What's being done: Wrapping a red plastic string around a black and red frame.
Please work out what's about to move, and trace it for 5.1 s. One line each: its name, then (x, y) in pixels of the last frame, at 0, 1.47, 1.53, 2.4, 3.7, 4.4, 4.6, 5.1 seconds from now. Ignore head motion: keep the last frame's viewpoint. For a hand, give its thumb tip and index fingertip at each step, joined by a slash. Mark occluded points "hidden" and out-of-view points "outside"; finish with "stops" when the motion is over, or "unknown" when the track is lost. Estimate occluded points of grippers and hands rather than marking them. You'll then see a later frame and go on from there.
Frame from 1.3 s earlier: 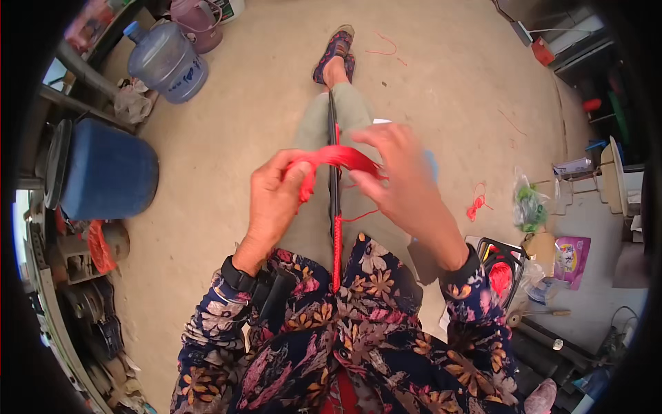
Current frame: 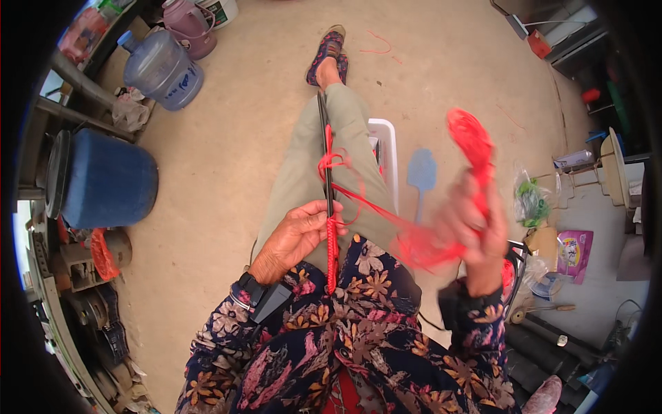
red plastic string bundle: (474, 191) (300, 276) (289, 279) (321, 195) (323, 198) (308, 196) (301, 199) (409, 185)
black and red frame: (329, 191) (326, 182) (325, 182) (323, 241) (330, 188) stops
left hand: (324, 215)/(338, 207) (329, 211)/(342, 200) (330, 213)/(343, 200) (315, 225)/(319, 214) (289, 186)/(299, 197) (287, 195)/(295, 207) (286, 197)/(291, 212) (283, 191)/(294, 201)
right hand: (493, 178)/(471, 186) (305, 300)/(317, 293) (295, 304)/(312, 298) (311, 244)/(320, 239) (337, 209)/(341, 199) (340, 201)/(342, 189) (325, 207)/(324, 192) (427, 171)/(407, 165)

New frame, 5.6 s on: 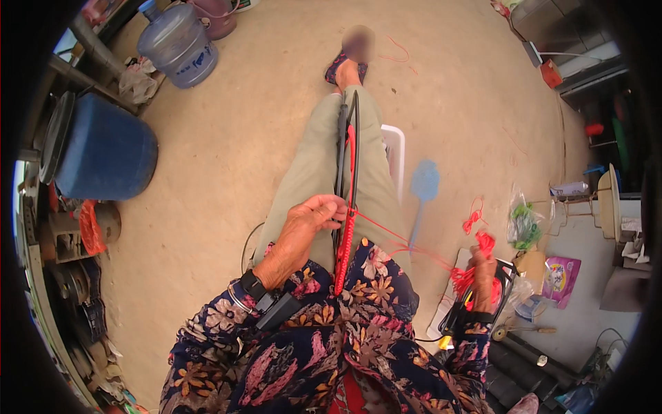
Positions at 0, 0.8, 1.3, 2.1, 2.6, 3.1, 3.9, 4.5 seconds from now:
red plastic string bundle: (477, 265) (407, 225) (393, 230) (413, 239) (413, 243) (426, 230) (527, 228) (430, 220)
black and red frame: (349, 193) (348, 191) (351, 190) (356, 192) (356, 195) (352, 193) (412, 162) (339, 188)
left hand: (334, 203)/(343, 204) (346, 209)/(359, 202) (342, 201)/(360, 198) (351, 208)/(363, 208) (352, 211)/(361, 209) (355, 219)/(370, 205) (465, 248)/(479, 223) (394, 239)/(400, 221)
right hand: (475, 246)/(476, 250) (388, 227)/(380, 230) (380, 238)/(382, 245) (399, 252)/(411, 268) (402, 250)/(413, 266) (414, 228)/(422, 248) (516, 230)/(509, 251) (416, 222)/(414, 232)

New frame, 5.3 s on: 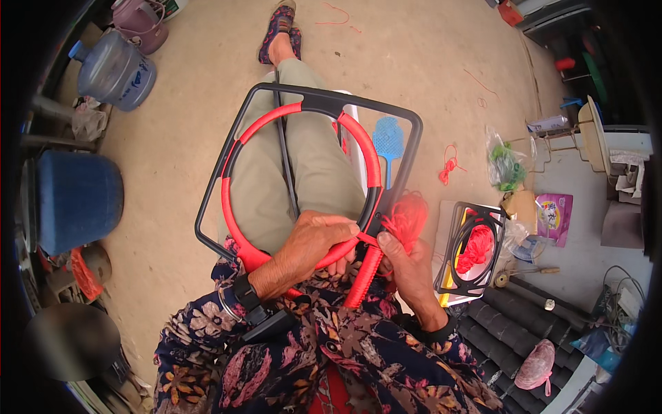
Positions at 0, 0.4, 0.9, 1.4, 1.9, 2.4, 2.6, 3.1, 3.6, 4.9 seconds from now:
red plastic string bundle: (403, 228) (405, 228) (406, 232) (402, 237) (405, 234) (401, 199) (393, 181) (382, 170) (378, 172) (375, 175)
black and red frame: (302, 186) (299, 189) (303, 189) (303, 185) (301, 185) (288, 183) (276, 178) (272, 178) stops
left hand: (355, 224)/(354, 247) (354, 227)/(355, 244) (360, 229)/(358, 249) (356, 227)/(354, 253) (357, 233)/(356, 252) (348, 219)/(351, 236) (338, 208)/(348, 213) (335, 203)/(345, 203) (335, 207)/(338, 204) (333, 209)/(332, 205)
right hand: (383, 234)/(384, 249) (384, 238)/(385, 253) (386, 243)/(385, 256) (376, 250)/(376, 259) (386, 246)/(379, 254) (375, 206)/(378, 212) (373, 186)/(376, 192) (364, 179)/(368, 186) (358, 182)/(365, 191) (356, 185)/(362, 196)

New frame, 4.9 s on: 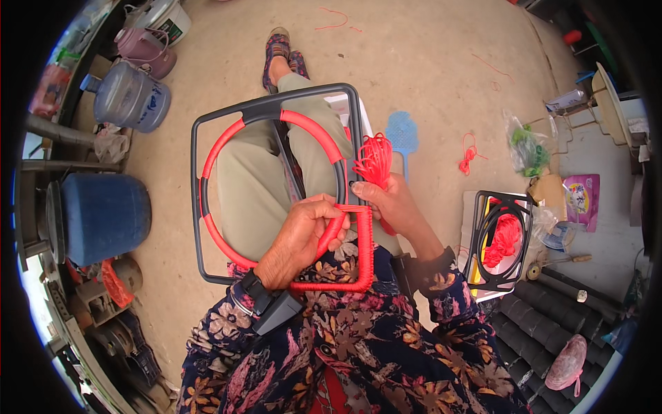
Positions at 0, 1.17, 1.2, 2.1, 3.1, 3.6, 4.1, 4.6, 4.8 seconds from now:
red plastic string bundle: (376, 174) (374, 176) (374, 176) (368, 199) (371, 198) (370, 200) (372, 204) (373, 206) (378, 203)
black and red frame: (274, 188) (275, 190) (275, 190) (274, 198) stops
left hand: (337, 211)/(336, 207) (339, 214)/(332, 213) (339, 215)/(332, 213) (341, 222)/(335, 221) (334, 213)/(335, 212) (334, 216)/(337, 216) (336, 225)/(329, 222) (343, 219)/(342, 224) (341, 216)/(342, 223)
right hand: (358, 185)/(366, 197) (358, 191)/(358, 200) (358, 192)/(358, 201) (353, 219)/(353, 217) (352, 220)/(350, 219) (352, 223)/(350, 220) (350, 226)/(348, 230) (351, 225)/(353, 232) (356, 217)/(356, 227)

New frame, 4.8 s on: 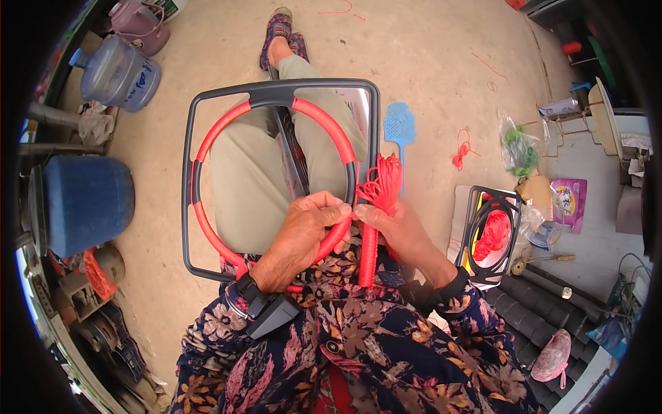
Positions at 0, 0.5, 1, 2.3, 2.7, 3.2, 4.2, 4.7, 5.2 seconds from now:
red plastic string bundle: (384, 191) (397, 199) (396, 206) (408, 209) (418, 205) (415, 202) (407, 195) (418, 198) (415, 209)
black and red frame: (275, 184) (276, 185) (275, 188) (289, 175) (290, 168) (292, 167) (276, 159) (274, 161) (281, 165)
left hand: (345, 204)/(344, 211) (343, 209)/(342, 217) (343, 213)/(342, 220) (353, 203)/(352, 221) (351, 206)/(348, 226) (346, 204)/(351, 225) (335, 216)/(350, 234) (331, 224)/(340, 244) (339, 216)/(349, 233)
right hand: (362, 205)/(359, 216) (379, 211)/(381, 229) (375, 219)/(381, 239) (392, 221)/(384, 225) (402, 231)/(393, 226) (403, 199)/(391, 197) (404, 217)/(385, 207) (412, 244)/(396, 247) (410, 202)/(402, 204)

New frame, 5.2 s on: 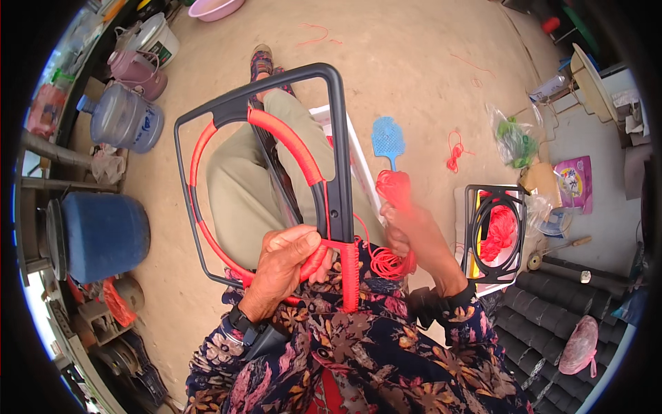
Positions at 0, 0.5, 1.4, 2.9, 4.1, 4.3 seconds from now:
red plastic string bundle: (396, 217) (399, 200) (368, 156) (325, 194) (457, 213) (452, 212)
black and red frame: (260, 191) (271, 200) (271, 205) (274, 199) stops
left hand: (314, 231)/(330, 247) (328, 221)/(336, 240) (336, 214)/(337, 214) (328, 221)/(334, 214) stops
right hand: (389, 211)/(384, 215) (393, 199)/(388, 204) (335, 209)/(337, 196) (364, 225)/(359, 222) (442, 205)/(447, 202) (436, 203)/(440, 205)

